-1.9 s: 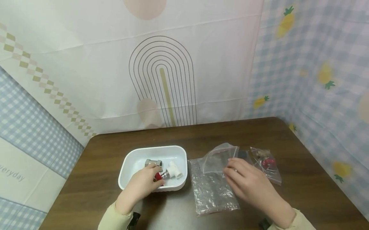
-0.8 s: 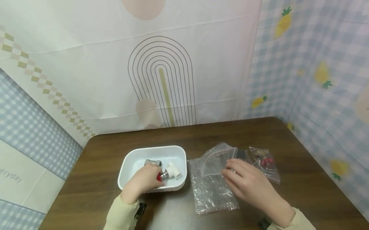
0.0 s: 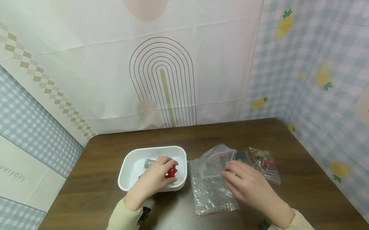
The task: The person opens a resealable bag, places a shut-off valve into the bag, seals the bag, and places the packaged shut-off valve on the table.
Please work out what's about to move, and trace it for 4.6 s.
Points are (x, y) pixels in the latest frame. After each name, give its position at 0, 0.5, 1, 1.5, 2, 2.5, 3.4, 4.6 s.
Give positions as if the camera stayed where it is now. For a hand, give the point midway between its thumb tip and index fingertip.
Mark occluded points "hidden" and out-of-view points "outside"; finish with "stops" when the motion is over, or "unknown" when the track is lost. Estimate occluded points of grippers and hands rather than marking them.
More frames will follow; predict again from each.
white shut-off valve with red handwheel: (172, 172) (172, 176) (162, 158) (171, 159) (208, 179) (204, 177) (206, 169) (202, 173)
clear resealable bag: (219, 162) (218, 162) (218, 163) (217, 163) (217, 159) (212, 163) (211, 165) (203, 165)
left hand: (177, 172) (175, 177) (165, 161) (172, 166) (208, 187) (204, 184) (208, 179) (202, 175)
right hand: (223, 177) (223, 178) (223, 178) (222, 179) (223, 179) (219, 183) (211, 186) (206, 187)

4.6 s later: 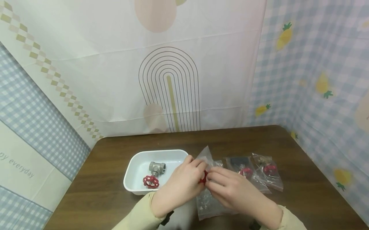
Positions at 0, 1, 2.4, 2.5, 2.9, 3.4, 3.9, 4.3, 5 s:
white shut-off valve with red handwheel: (205, 174) (205, 170) (204, 206) (204, 207) (207, 210) (210, 202) (210, 204) (212, 211) (215, 211)
clear resealable bag: (206, 166) (208, 167) (206, 204) (206, 205) (208, 208) (210, 200) (210, 203) (212, 208) (215, 206)
left hand: (205, 176) (209, 170) (208, 192) (209, 194) (207, 193) (217, 180) (205, 193) (206, 202) (207, 200)
right hand: (209, 187) (211, 184) (208, 194) (208, 195) (209, 196) (212, 187) (216, 188) (218, 195) (221, 177)

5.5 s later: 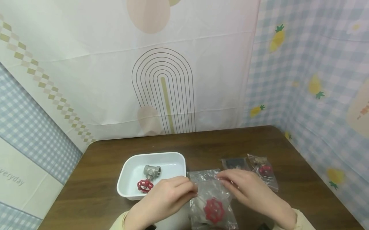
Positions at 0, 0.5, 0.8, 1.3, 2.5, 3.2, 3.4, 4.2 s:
white shut-off valve with red handwheel: (209, 210) (207, 209) (206, 207) (210, 207) (208, 197) (207, 201) (207, 203) (205, 208)
clear resealable bag: (210, 204) (210, 205) (208, 203) (209, 203) (207, 195) (207, 198) (205, 200) (203, 205)
left hand: (198, 194) (193, 192) (191, 189) (188, 191) (189, 186) (189, 189) (191, 188) (200, 190)
right hand: (219, 182) (229, 197) (226, 194) (229, 192) (230, 186) (230, 190) (225, 192) (202, 191)

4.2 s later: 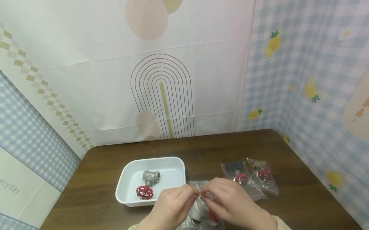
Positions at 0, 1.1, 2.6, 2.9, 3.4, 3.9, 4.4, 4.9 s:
left hand: (200, 194) (198, 195) (202, 201) (200, 201) (195, 198) (188, 195) (181, 192) (180, 194)
right hand: (202, 195) (202, 196) (205, 201) (205, 202) (212, 200) (217, 197) (223, 194) (229, 196)

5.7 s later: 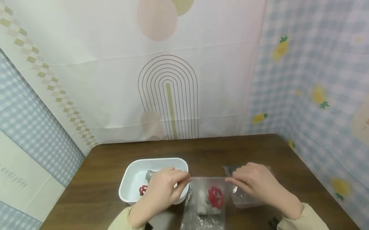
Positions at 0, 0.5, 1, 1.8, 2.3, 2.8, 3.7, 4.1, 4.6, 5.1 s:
white shut-off valve with red handwheel: (209, 199) (214, 161) (215, 168) (215, 178) (210, 184) (208, 175) (214, 162) stops
clear resealable bag: (208, 195) (213, 158) (216, 167) (216, 184) (214, 190) (210, 183) (214, 168) (217, 165) stops
clear resealable bag: (203, 217) (203, 217) (203, 217) (203, 217) (203, 217) (203, 217) (203, 217) (203, 217) (203, 217) (207, 194)
left hand: (192, 180) (198, 146) (199, 163) (201, 210) (201, 223) (203, 224) outside stops
right hand: (236, 183) (228, 147) (234, 166) (234, 209) (221, 197) (210, 183) (214, 174) (211, 213) unknown

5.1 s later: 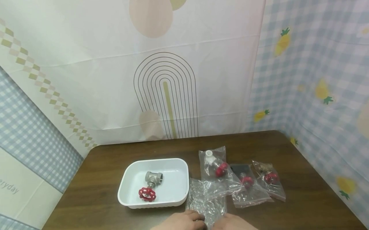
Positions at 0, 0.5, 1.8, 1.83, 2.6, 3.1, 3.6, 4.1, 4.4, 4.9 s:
clear resealable bag: (206, 205) (214, 206) (215, 199) (215, 199) (204, 180) (210, 178) (203, 180) (208, 185) (209, 180) (210, 179)
left hand: outside (205, 206) (206, 193) (206, 192) (189, 160) (196, 171) (180, 175) (192, 192) (175, 184) (151, 181)
right hand: outside (221, 203) (214, 198) (214, 197) (209, 203) (216, 194) (217, 202) (221, 195) (224, 197) (221, 200)

